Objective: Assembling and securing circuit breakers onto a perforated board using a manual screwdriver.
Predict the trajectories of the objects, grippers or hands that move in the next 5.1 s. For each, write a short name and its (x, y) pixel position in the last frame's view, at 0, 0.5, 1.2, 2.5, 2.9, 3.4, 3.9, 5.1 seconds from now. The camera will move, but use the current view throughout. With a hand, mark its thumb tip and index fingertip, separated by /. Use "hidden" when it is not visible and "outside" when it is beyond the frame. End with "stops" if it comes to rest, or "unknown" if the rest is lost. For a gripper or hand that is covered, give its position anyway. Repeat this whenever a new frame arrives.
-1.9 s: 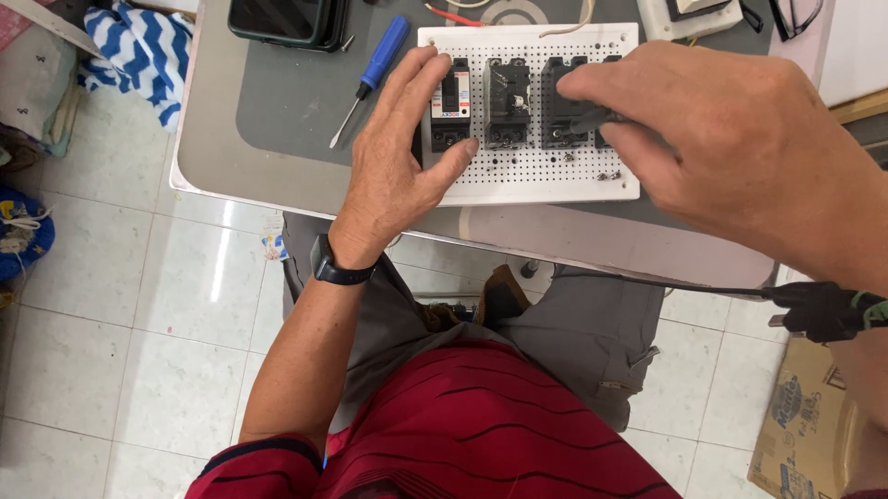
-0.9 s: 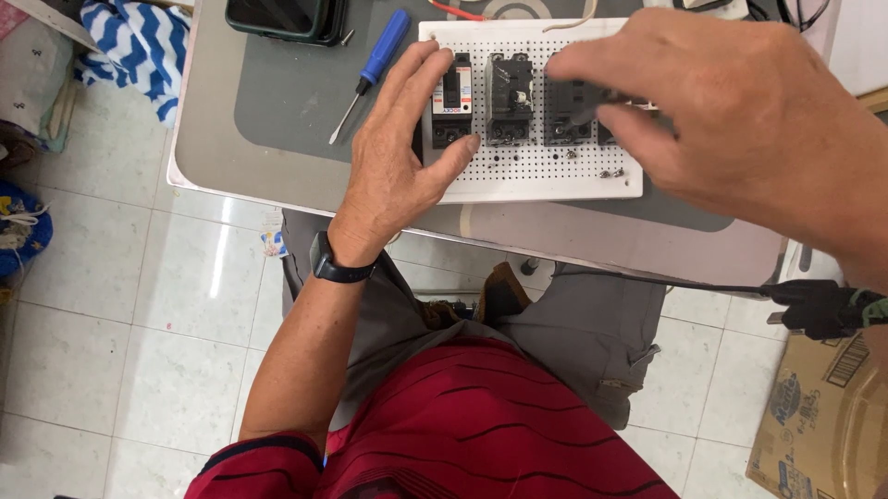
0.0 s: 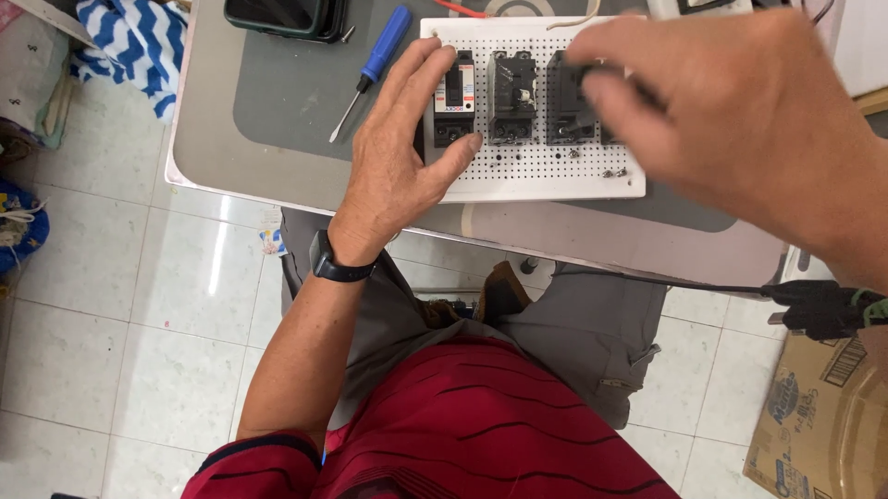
dark screwdriver with black and blue handle: (624, 83) (618, 94) (630, 81) (607, 99) (627, 83) (605, 99) (623, 105) (616, 88)
right hand: (598, 70)/(590, 65) (613, 96)/(584, 66) (587, 82)/(598, 48) (599, 101)/(567, 52) (592, 87)/(581, 48) (600, 101)/(563, 61) (607, 93)/(570, 57) (602, 87)/(569, 60)

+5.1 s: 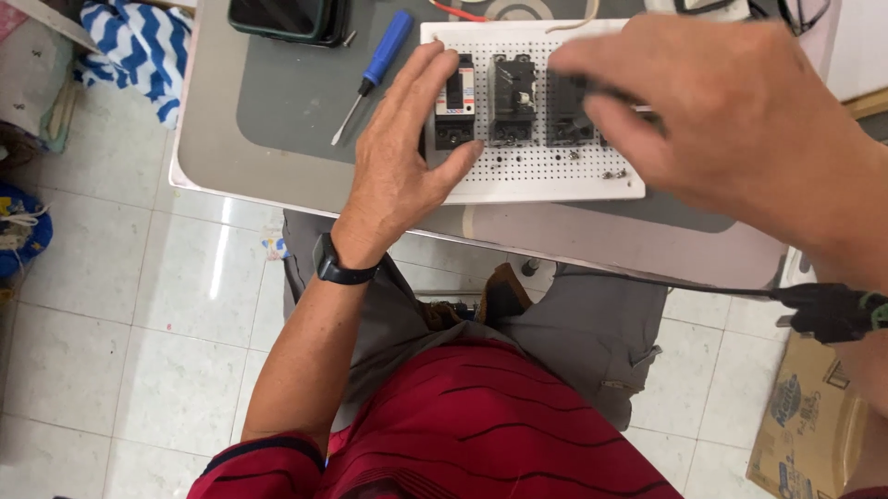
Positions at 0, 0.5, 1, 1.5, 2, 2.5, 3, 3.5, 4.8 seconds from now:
dark screwdriver with black and blue handle: (610, 91) (614, 98) (610, 106) (625, 85) (597, 113) (615, 90) (610, 111) (609, 97) (629, 91)
left hand: (476, 139)/(452, 57) (477, 140)/(452, 56) (475, 140)/(451, 55) (477, 139)/(451, 56) (474, 141)/(452, 56) (476, 139)/(450, 58) (476, 139)/(452, 57) (476, 140)/(449, 58) (505, 172)/(463, 52)
right hand: (597, 90)/(564, 64) (591, 102)/(562, 70) (594, 98)/(558, 69) (593, 84)/(573, 46) (599, 112)/(553, 81) (583, 99)/(571, 62) (595, 106)/(561, 75) (593, 103)/(565, 65) (591, 90)/(578, 40)

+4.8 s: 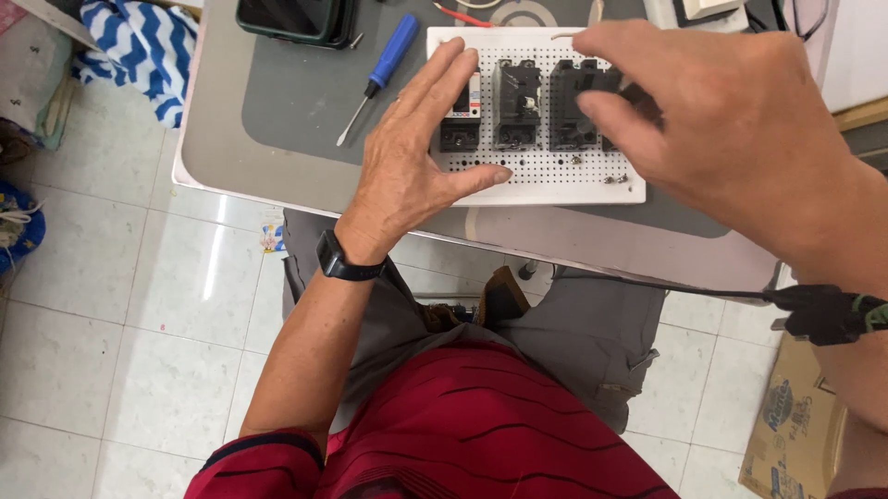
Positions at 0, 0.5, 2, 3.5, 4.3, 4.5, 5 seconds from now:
dark screwdriver with black and blue handle: (633, 96) (611, 123) (623, 94) (615, 105) (621, 105) (616, 88) (621, 102)
left hand: (508, 174)/(470, 56) (505, 164)/(475, 60) (487, 138)/(475, 75) (488, 145)/(444, 54) (486, 140)/(443, 57) (485, 149)/(452, 58) (482, 150)/(459, 59)
right hand: (595, 95)/(584, 45) (607, 116)/(565, 99) (595, 104)/(592, 67) (603, 105)/(584, 80) (620, 97)/(572, 63) (597, 90)/(576, 61) (612, 92)/(558, 55)

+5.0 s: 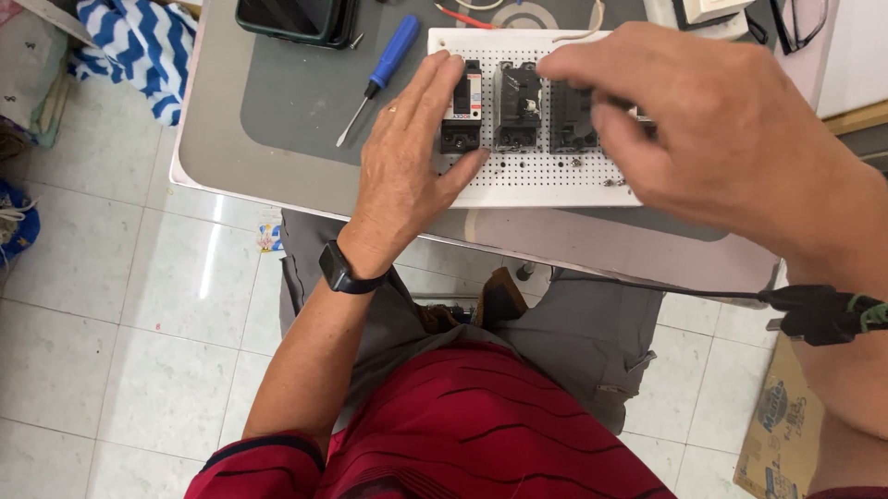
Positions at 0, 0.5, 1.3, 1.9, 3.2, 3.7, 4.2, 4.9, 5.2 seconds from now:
dark screwdriver with black and blue handle: (617, 105) (608, 106) (588, 47) (590, 66) (587, 52) (583, 51) (579, 51) (615, 56) (613, 48)
left hand: (479, 152)/(457, 60) (477, 152)/(452, 57) (465, 118)/(429, 26) (474, 113)/(433, 23) (423, 72)/(417, 21) (421, 74)/(415, 23) (427, 78)/(433, 31) stops
right hand: (609, 95)/(555, 57) (604, 112)/(564, 79) (583, 50)/(613, 67) (598, 62)/(577, 53) (571, 47)/(563, 34) (589, 58)/(537, 46) (569, 60)/(566, 56) (578, 54)/(574, 13) (565, 51)/(586, 21)

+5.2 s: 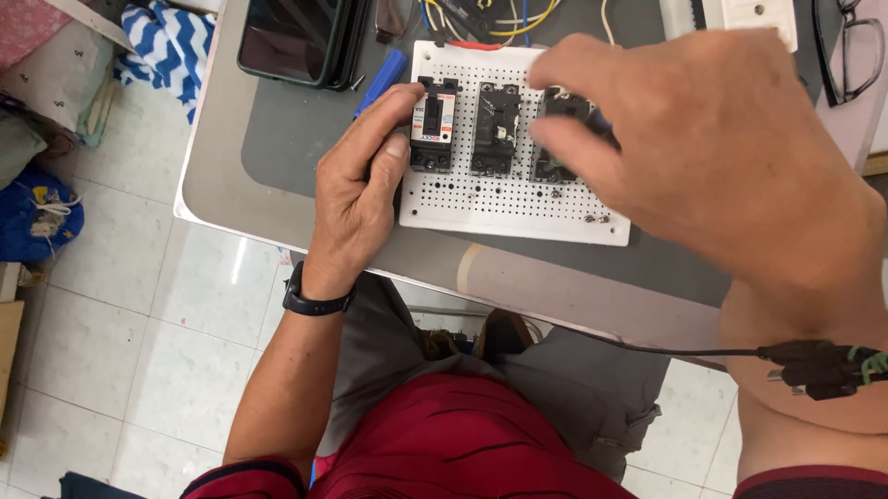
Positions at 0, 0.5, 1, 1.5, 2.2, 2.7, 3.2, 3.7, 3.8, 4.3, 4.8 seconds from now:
dark screwdriver with black and blue handle: (594, 122) (577, 150) (574, 140) (577, 117) (564, 153) (576, 132) (578, 132) (579, 131) (570, 136) (576, 168) (575, 114)
left hand: (400, 140)/(410, 92) (400, 140)/(412, 94) (403, 142)/(414, 94) (403, 142)/(414, 96) (406, 141)/(420, 100) stops
right hand: (543, 121)/(566, 92) (546, 149)/(500, 116) (524, 152)/(532, 120) (562, 106)/(568, 100) (559, 151)/(508, 111) (547, 130)/(546, 112) (553, 150)/(516, 127) (540, 124)/(565, 114) (550, 132)/(547, 120) (552, 162)/(495, 121) (559, 125)/(522, 74)

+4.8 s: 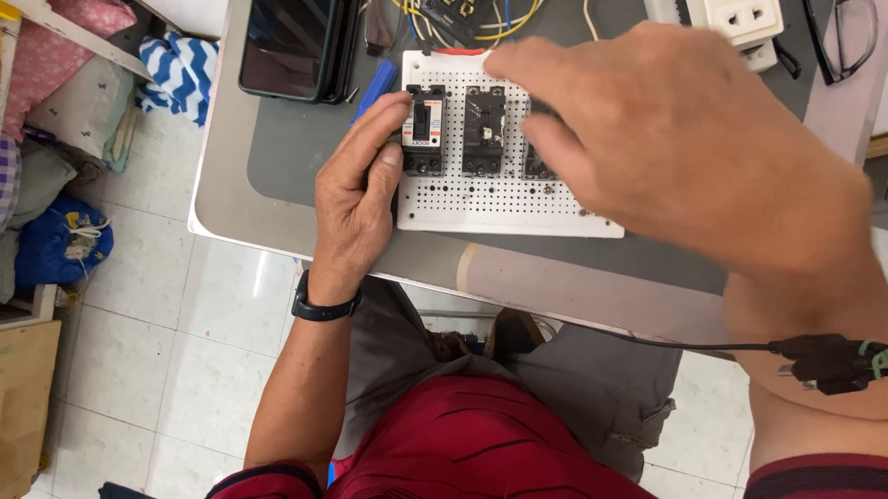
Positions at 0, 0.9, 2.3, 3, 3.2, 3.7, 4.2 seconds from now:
dark screwdriver with black and blue handle: (547, 111) hidden (543, 132) (575, 143) (565, 147) (542, 158) hidden
right hand: (532, 123)/(493, 77) (548, 163)/(473, 146) (544, 126)/(517, 114) (528, 141)/(500, 93) (524, 125)/(527, 127) (507, 150)/(505, 121) (516, 114)/(532, 104)

